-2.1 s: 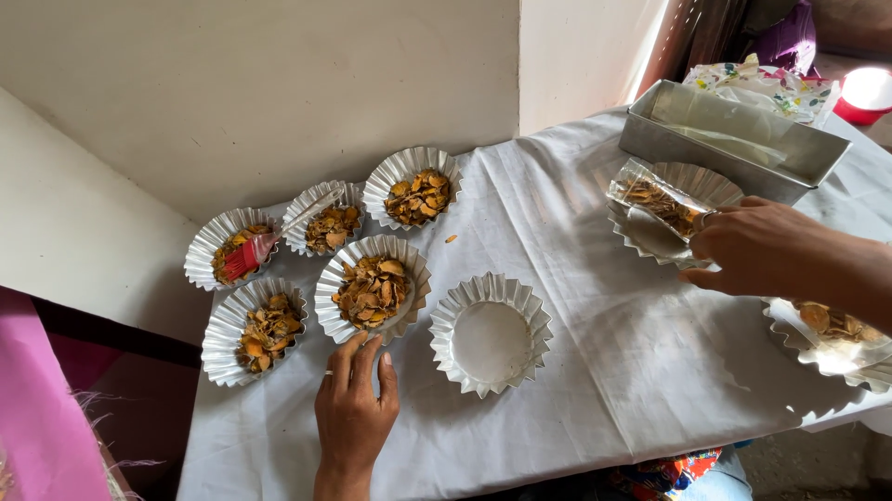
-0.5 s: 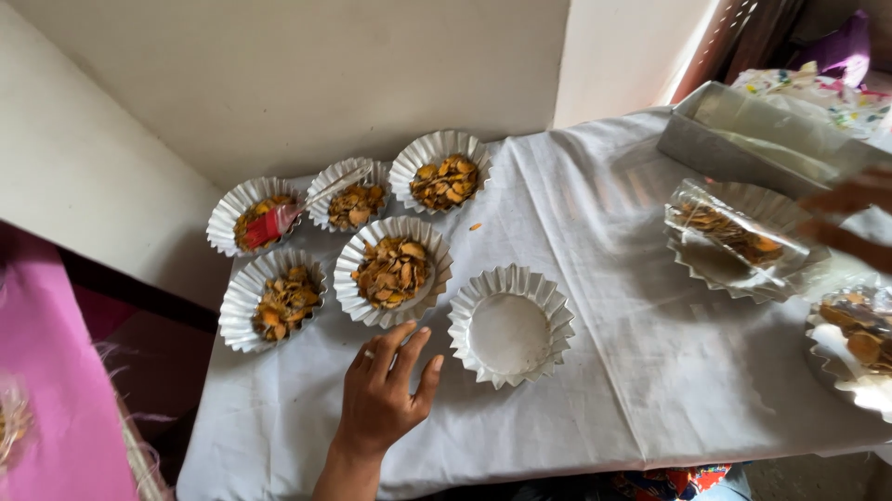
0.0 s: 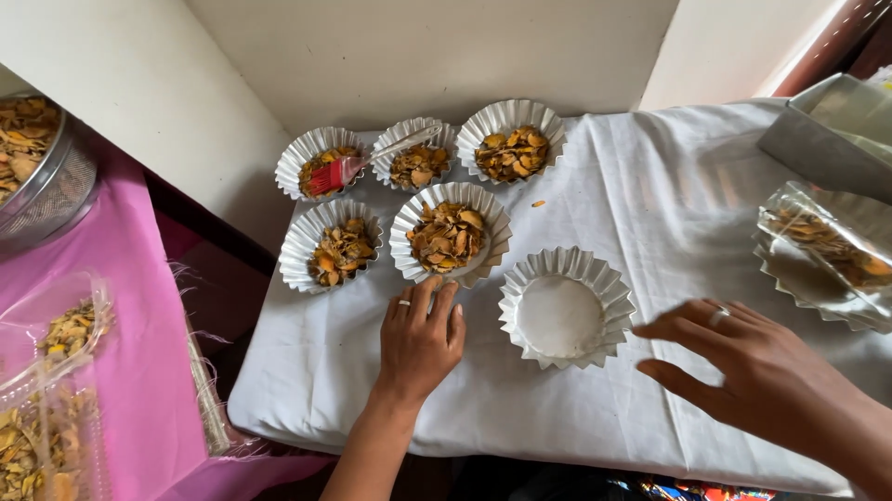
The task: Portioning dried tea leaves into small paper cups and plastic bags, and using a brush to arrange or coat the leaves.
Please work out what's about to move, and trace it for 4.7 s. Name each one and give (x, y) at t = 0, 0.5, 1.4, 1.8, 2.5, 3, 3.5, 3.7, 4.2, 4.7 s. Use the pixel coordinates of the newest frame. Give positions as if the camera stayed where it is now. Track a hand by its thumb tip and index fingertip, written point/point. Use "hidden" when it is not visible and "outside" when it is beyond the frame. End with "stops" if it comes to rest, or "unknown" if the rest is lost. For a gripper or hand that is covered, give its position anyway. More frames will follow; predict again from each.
fluted metal tin: (564, 308) (587, 243) (585, 216) (576, 222) (567, 224) (571, 225) (548, 229) stops
red silicone brush with clear handle: (360, 163) (360, 163) (360, 163) (360, 163) (365, 159) (336, 100) (417, 184) (399, 184) (328, 188) (384, 198)
large fluted metal tin of dried slices: (449, 235) (454, 237) (468, 229) (461, 233) (454, 237) stops
dried orange-brown slice: hidden hidden hidden hidden hidden hidden hidden hidden (489, 196) (500, 222)
left hand: (454, 305)/(454, 286) (454, 298)/(449, 290) (452, 224)/(443, 210) (454, 226)/(446, 220) (410, 153)/(397, 133) (341, 99)/(340, 92) (428, 186)/(426, 204) (425, 181)/(416, 201) (360, 169)/(382, 178) (414, 179)/(429, 195)
right hand: (647, 373)/(638, 337) (611, 301)/(623, 273) (617, 265)/(616, 235) (616, 268)/(614, 242) (606, 273)/(605, 243) (615, 272)/(614, 244) (557, 253)/(552, 224) (491, 224)/(497, 218) (486, 198)/(500, 205) (502, 218)/(501, 228)

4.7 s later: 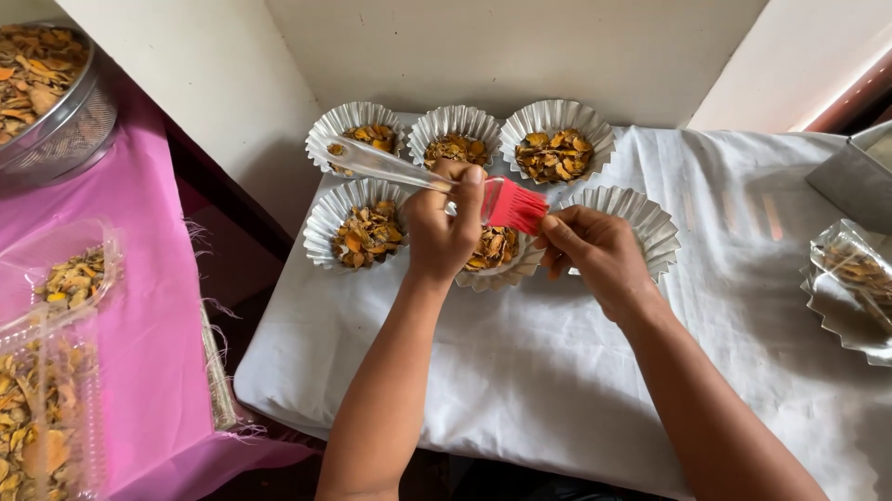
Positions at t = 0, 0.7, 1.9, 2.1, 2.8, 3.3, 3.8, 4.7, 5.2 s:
red silicone brush with clear handle: (443, 184) (391, 178) (419, 184) (416, 185) (429, 188) (421, 182) (411, 179) (423, 180) (426, 180)
dried orange-brown slice: (545, 225) (619, 260) (619, 260) (619, 260) (619, 260) (619, 260) (619, 260) (619, 260) hidden
left hand: (473, 169)/(482, 187) (420, 157)/(432, 168) (452, 171)/(458, 170) (448, 164)/(456, 165) (467, 172)/(479, 180) (454, 167)/(457, 172) (442, 160)/(449, 164) (451, 167)/(458, 175) (455, 167)/(460, 175)
right hand: (548, 222)/(542, 232) (480, 244)/(470, 229) (628, 220)/(637, 224) (536, 220)/(534, 218) (533, 198)/(530, 201) (642, 217)/(635, 230) (492, 229)/(485, 228) (638, 210)/(651, 215) (528, 228)/(515, 196)

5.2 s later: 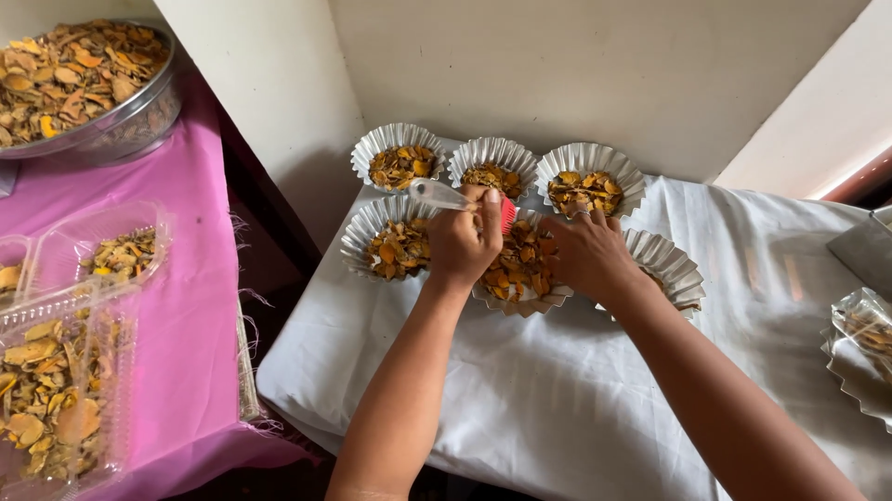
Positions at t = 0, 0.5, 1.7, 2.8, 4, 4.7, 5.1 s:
red silicone brush with clear handle: (466, 203) (493, 210) (476, 213) (305, 226) (464, 213) (513, 222) (491, 222)
fluted metal tin of dried slices: (390, 239) (390, 239) (390, 239) (476, 179) (722, 190) stops
left hand: (495, 194)/(497, 202) (516, 207)/(516, 216) (506, 204)/(511, 208) (307, 190)/(312, 175) (500, 190)/(502, 182) (542, 213)/(544, 218) (528, 213)/(531, 214)
right hand: (552, 260)/(542, 228) (574, 258)/(571, 245) (673, 270)/(679, 272) (529, 222)/(526, 219) (535, 279)/(542, 271) (597, 246)/(591, 244) (652, 240)/(660, 229)

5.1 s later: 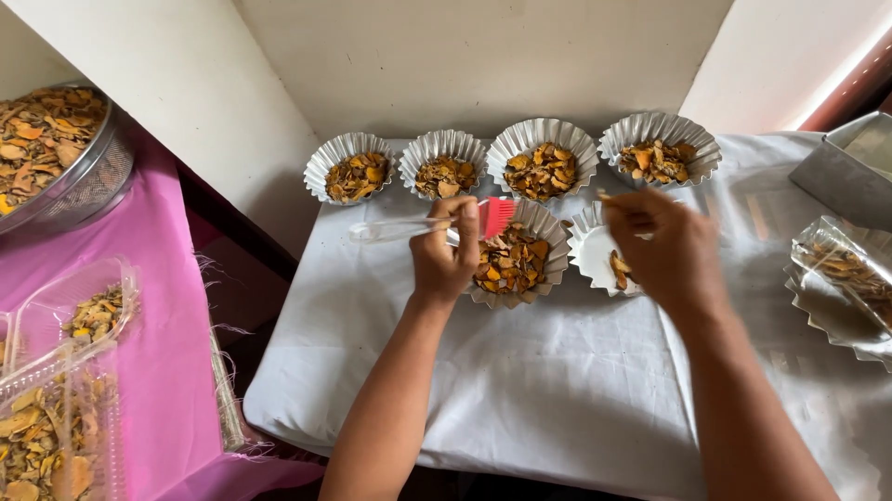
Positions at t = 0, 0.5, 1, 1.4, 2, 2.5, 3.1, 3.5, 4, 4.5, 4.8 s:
red silicone brush with clear handle: (438, 224) (433, 222) (437, 221) (437, 221) (447, 226) (429, 222) (426, 220) (457, 225) (426, 218) (427, 217) (416, 215)
left hand: (471, 209)/(477, 208) (463, 202)/(466, 198) (465, 203)/(470, 201) (466, 204)/(471, 204) (476, 211)/(484, 218) (459, 202)/(465, 204) (455, 201)/(463, 204) (478, 211)/(484, 221) (455, 206)/(460, 205) (455, 201)/(460, 207) (441, 197)/(456, 202)
right hand: (601, 214)/(609, 201) (518, 269)/(526, 246) (529, 291)/(530, 252) (532, 281)/(521, 259) (564, 229)/(565, 194) (564, 253)/(564, 231) (521, 264)/(517, 261) (530, 242)/(537, 231) (633, 230)/(636, 219) (510, 281)/(511, 275) (520, 241)/(524, 235)

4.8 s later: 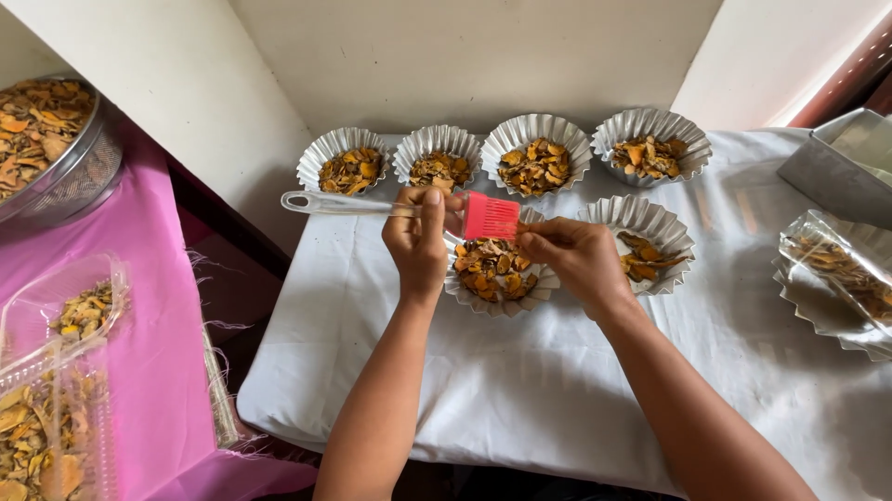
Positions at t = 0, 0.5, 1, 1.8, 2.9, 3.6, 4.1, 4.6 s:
fluted metal tin: (636, 245) (636, 245) (636, 245) (636, 245) (680, 239) stops
red silicone brush with clear handle: (411, 210) (431, 213) (417, 212) (445, 206) (446, 207) (448, 209) (464, 221) (476, 222)
left hand: (436, 192)/(451, 197) (460, 203)/(463, 210) (444, 188)/(451, 194) (473, 200)/(473, 215) (473, 197)/(479, 199) (478, 197)/(483, 202) (498, 206)/(511, 207) (510, 213)/(516, 219)
right hand: (515, 236)/(519, 230) (628, 216)/(631, 220) (505, 252)/(502, 247) (554, 214)/(550, 205) (595, 265)/(603, 249) (557, 262)/(557, 253) (568, 232)/(571, 218) (581, 229)/(582, 210)

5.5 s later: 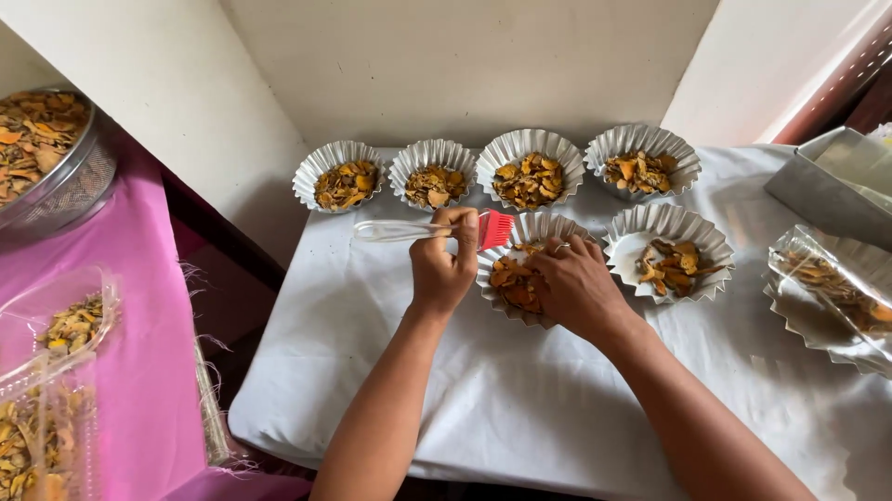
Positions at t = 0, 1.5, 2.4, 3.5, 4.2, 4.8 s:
red silicone brush with clear handle: (440, 230) (447, 234) stops
left hand: (472, 219)/(477, 221) (481, 219)/(486, 222) (481, 228)/(484, 226) (490, 228)/(497, 233) (487, 230)/(491, 233) (483, 223)/(487, 229)
right hand: (534, 284)/(536, 272) (540, 270)/(538, 263) (652, 229)/(650, 220) (547, 270)/(541, 257) (676, 234)/(661, 219) (544, 288)/(545, 277)

